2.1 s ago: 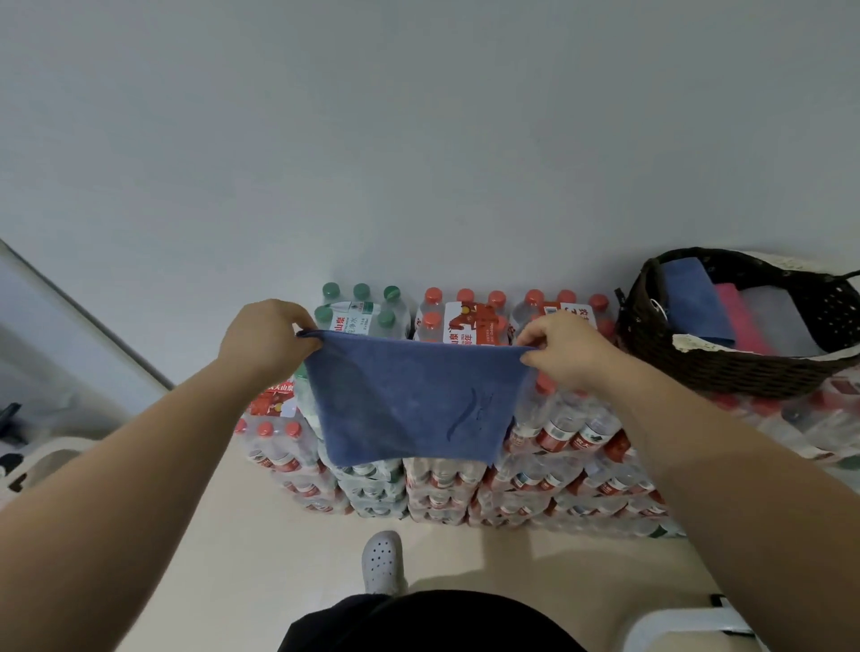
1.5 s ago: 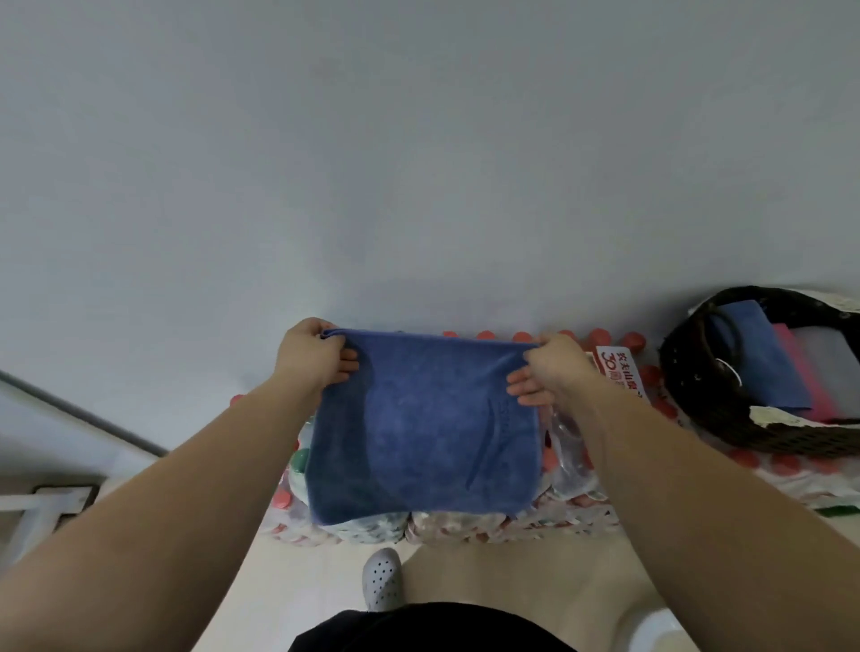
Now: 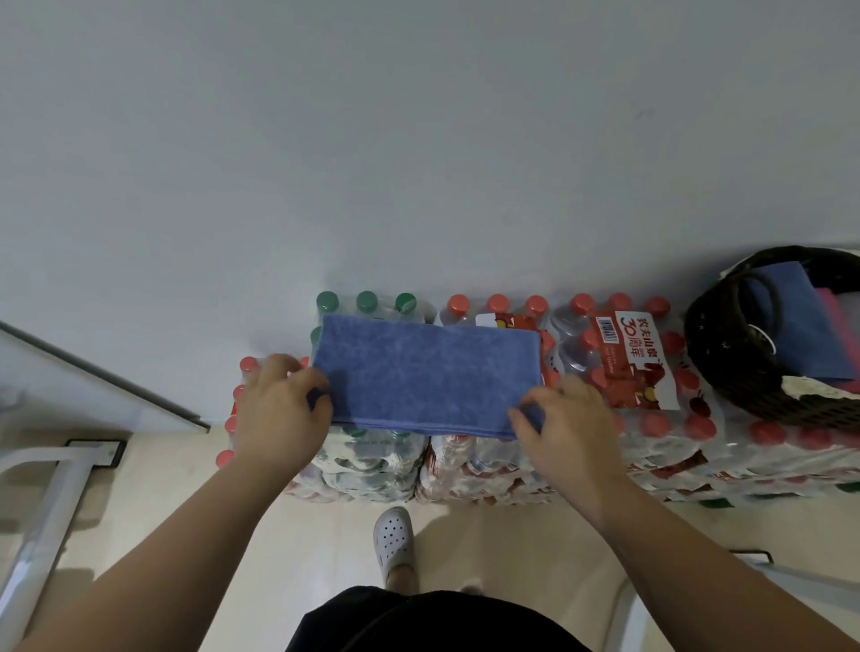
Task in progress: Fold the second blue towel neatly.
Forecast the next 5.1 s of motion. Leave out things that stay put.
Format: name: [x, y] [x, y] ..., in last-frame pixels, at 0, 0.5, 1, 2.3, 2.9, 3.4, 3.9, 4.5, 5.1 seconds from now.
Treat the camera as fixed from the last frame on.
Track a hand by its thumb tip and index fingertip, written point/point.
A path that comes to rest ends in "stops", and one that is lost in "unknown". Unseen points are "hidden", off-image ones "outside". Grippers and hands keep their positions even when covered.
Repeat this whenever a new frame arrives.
blue towel: [429, 378] [428, 369] [428, 360] [509, 352] [518, 361] [510, 362] [513, 360] [491, 358] [486, 356]
left hand: [317, 393]/[322, 390] [409, 372]/[384, 318] [356, 358]/[344, 316] [496, 347]/[510, 278] [520, 351]/[530, 341] [557, 389]/[534, 320] [541, 384]/[518, 319] [487, 355]/[460, 309] [465, 338]/[452, 330]
right hand: [512, 412]/[522, 414] [450, 361]/[491, 322] [406, 346]/[448, 298] [563, 314]/[540, 310] [541, 341]/[529, 325] [538, 361]/[544, 320] [531, 378]/[537, 329] [489, 350]/[500, 306] [481, 383]/[492, 327]

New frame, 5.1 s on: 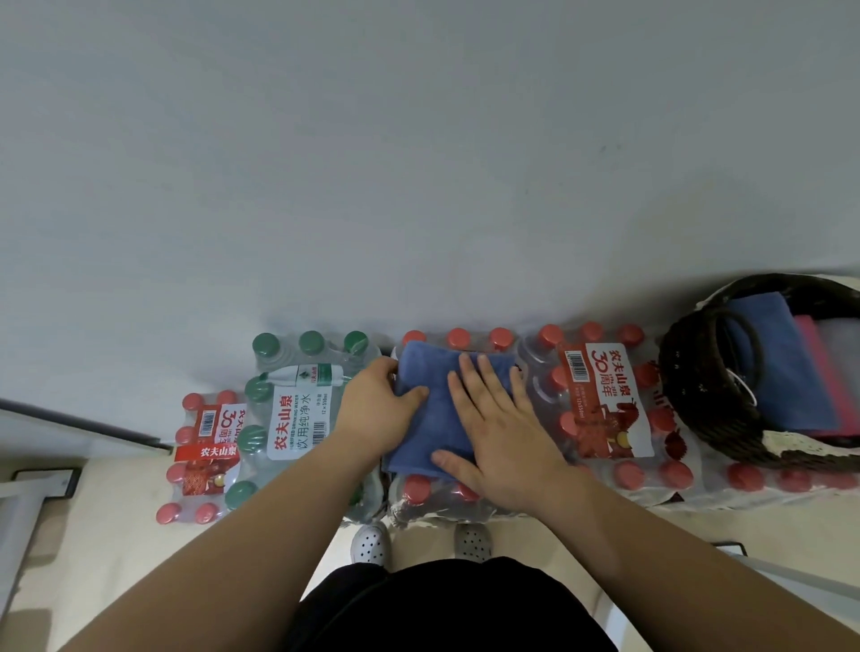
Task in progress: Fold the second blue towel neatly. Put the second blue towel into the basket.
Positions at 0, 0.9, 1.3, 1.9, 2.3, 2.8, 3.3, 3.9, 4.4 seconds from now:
blue towel: [443, 407] [464, 401] [488, 401] [492, 401] [483, 402] [476, 406] [507, 401] outside outside
left hand: [420, 385]/[405, 375] [456, 402]/[456, 367] [498, 410]/[485, 354] [505, 415]/[485, 357] [496, 427]/[451, 366] [478, 425]/[458, 361] [514, 423]/[530, 344] outside [858, 375]/[829, 303]
right hand: [434, 448]/[450, 371] [465, 469]/[439, 409] [509, 450]/[506, 423] [514, 422]/[496, 353] [508, 410]/[485, 356] [479, 394]/[464, 347] [526, 349]/[539, 311] outside outside

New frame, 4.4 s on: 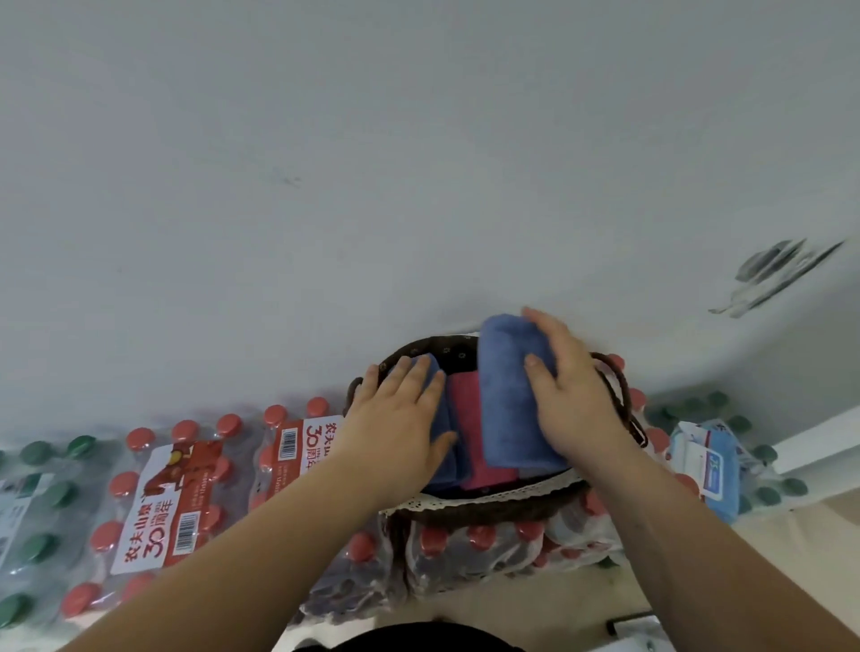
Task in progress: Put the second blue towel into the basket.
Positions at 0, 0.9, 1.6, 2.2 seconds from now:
blue towel: [517, 394] [481, 421] [475, 417] [480, 423]
left hand: [454, 425]/[441, 360] [455, 445]/[438, 368] [453, 447]/[438, 375] [453, 437]/[436, 358]
right hand: [531, 353]/[524, 304] [455, 441]/[456, 371] [452, 424]/[452, 364] [448, 429]/[451, 363]

